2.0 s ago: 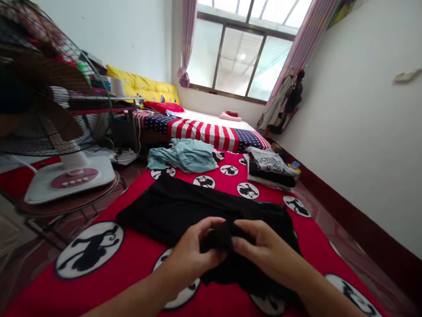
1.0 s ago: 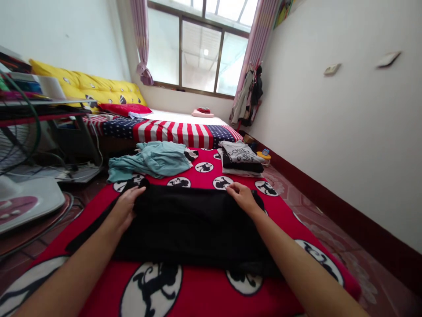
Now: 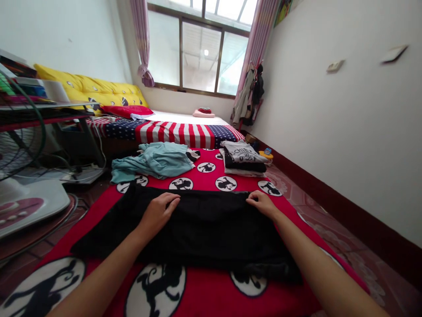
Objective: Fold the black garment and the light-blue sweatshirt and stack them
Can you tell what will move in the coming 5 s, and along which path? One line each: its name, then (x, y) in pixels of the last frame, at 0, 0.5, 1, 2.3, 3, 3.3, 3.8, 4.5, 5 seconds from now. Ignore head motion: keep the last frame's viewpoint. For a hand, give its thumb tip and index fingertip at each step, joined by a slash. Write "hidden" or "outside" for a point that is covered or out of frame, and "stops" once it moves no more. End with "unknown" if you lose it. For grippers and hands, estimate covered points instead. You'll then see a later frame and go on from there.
black garment: (194, 229) (199, 234) (192, 229) (197, 229) (201, 232) (231, 228) (241, 228) (246, 228) (245, 228)
left hand: (178, 197)/(180, 196) (192, 215)/(184, 196) (178, 210)/(176, 195) unknown
right hand: (247, 199)/(249, 200) (252, 198)/(253, 200) (201, 212)/(202, 199) (203, 212)/(203, 199) (199, 209)/(196, 200) (183, 195)/(186, 183) (264, 213)/(264, 204) (253, 220)/(255, 202) (245, 192)/(245, 183)

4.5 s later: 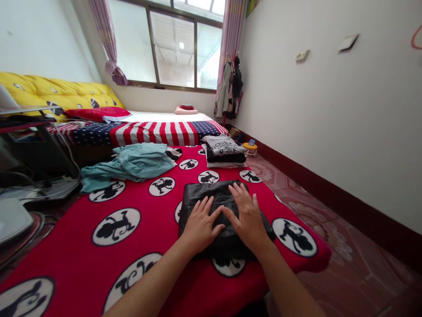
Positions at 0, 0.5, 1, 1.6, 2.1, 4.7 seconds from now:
black garment: (224, 216) (218, 217) (213, 220) (208, 219) (209, 221) (213, 143)
left hand: (224, 226)/(225, 206) (227, 228)/(226, 209) (222, 224)/(224, 211) (194, 188)/(183, 181) (190, 190)/(183, 186) (201, 210)/(208, 209)
right hand: (229, 207)/(231, 190) (223, 183)/(223, 175) (217, 192)/(219, 182) (245, 187)/(244, 179) (241, 185)/(241, 181) (228, 149)/(227, 149)

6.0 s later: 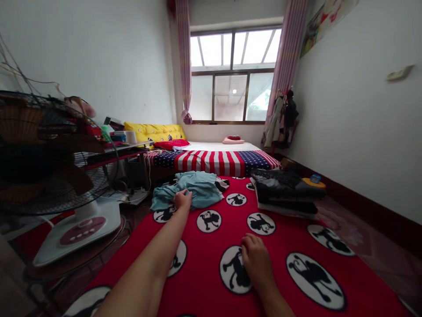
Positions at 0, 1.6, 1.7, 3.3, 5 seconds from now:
light-blue sweatshirt: hidden (209, 245) (211, 244) (237, 258) (245, 315)
right hand: (246, 244)/(240, 243) (252, 234)/(249, 231) (251, 233)/(251, 230) unknown

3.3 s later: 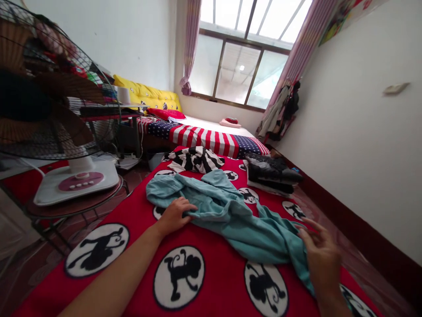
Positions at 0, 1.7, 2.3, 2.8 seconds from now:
light-blue sweatshirt: (228, 216) (231, 249) (229, 216) (228, 187)
left hand: (194, 216)/(197, 211) (158, 260)/(191, 236) unknown

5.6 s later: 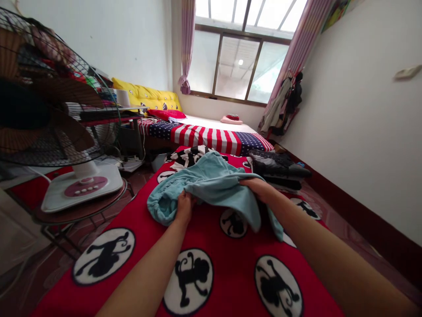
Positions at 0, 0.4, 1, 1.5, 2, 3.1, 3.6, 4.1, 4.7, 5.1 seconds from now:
light-blue sweatshirt: (211, 185) (221, 200) (223, 199) (231, 212) (231, 217) (217, 219) (216, 211) (215, 200) (211, 209) (206, 207)
left hand: (194, 188)/(195, 185) (214, 220)/(219, 215) (187, 210)/(199, 203) (158, 208)/(160, 216) (208, 251)/(218, 233) (171, 231)/(180, 224) unknown

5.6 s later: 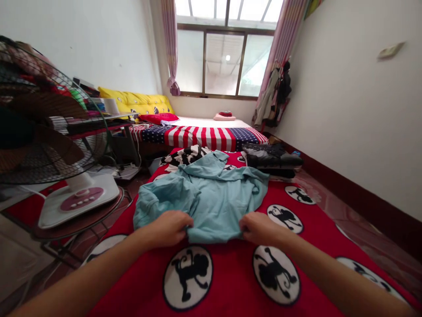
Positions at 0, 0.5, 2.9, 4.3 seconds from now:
light-blue sweatshirt: (208, 198) (206, 180) (203, 203) (200, 197)
left hand: (185, 227)/(193, 228) (195, 196)/(194, 189) (184, 208)/(184, 196) unknown
right hand: (247, 229)/(245, 233) (223, 203)/(220, 200) (238, 200)/(234, 192) (241, 213)/(241, 196)

